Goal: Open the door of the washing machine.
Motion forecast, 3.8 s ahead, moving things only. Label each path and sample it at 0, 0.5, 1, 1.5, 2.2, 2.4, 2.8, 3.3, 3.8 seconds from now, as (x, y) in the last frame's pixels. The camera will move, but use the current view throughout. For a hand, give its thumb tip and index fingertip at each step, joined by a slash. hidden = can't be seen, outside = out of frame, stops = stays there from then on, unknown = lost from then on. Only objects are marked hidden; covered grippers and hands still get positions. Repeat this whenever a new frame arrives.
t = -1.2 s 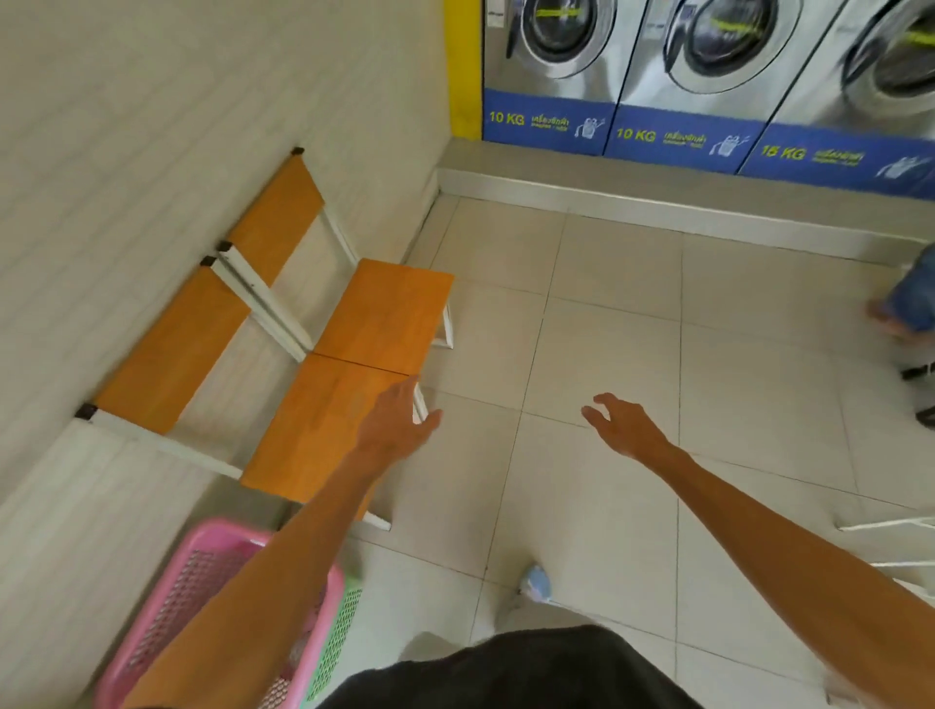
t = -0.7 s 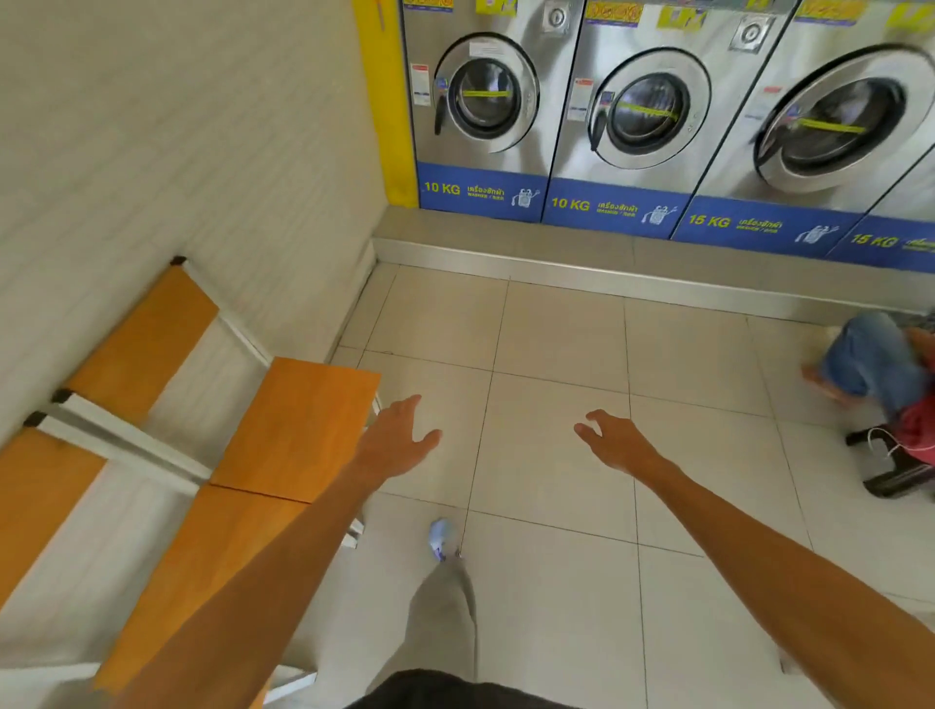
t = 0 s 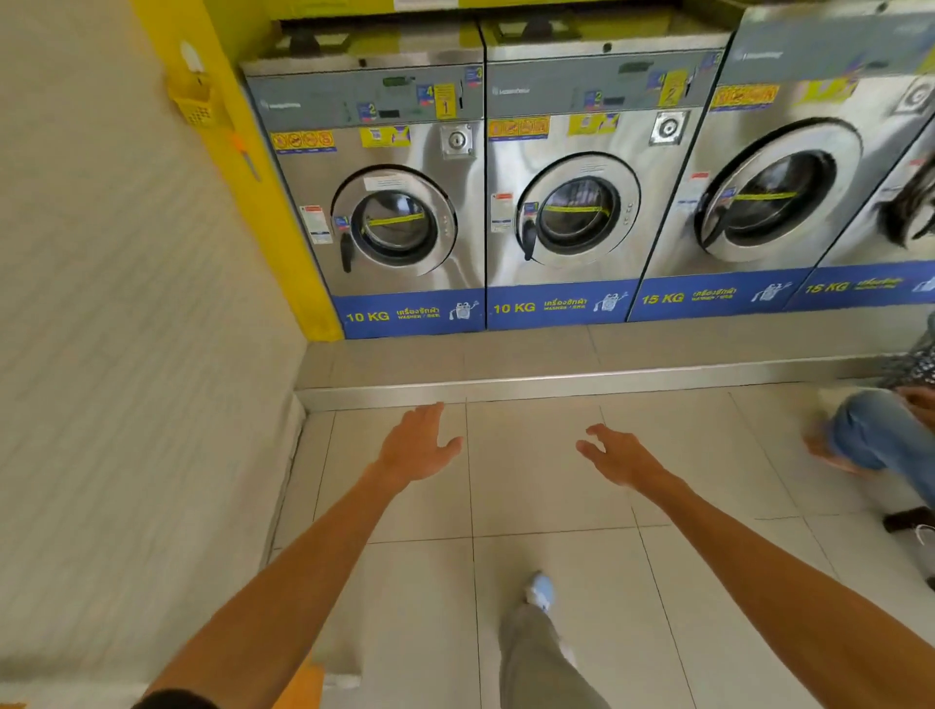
round steel washing machine door with glass window: (577, 209) (577, 209) (577, 209) (577, 209) (582, 209) (583, 212) (587, 220) (610, 238) (612, 236)
left hand: (461, 438)/(439, 402) (472, 277)/(454, 259) (458, 209)/(456, 194) (486, 174)/(493, 161) (473, 188)/(491, 170) (472, 184)/(490, 170) (475, 187)/(491, 170) (484, 191)/(498, 170) (497, 190)/(499, 164)
right hand: (582, 445)/(591, 436) (562, 279)/(572, 279) (525, 226)/(537, 227) (526, 209)/(541, 209) (525, 210)/(533, 214) (523, 218)/(529, 225) (536, 238)/(542, 242) (584, 262)/(588, 264) (605, 267)/(605, 267)

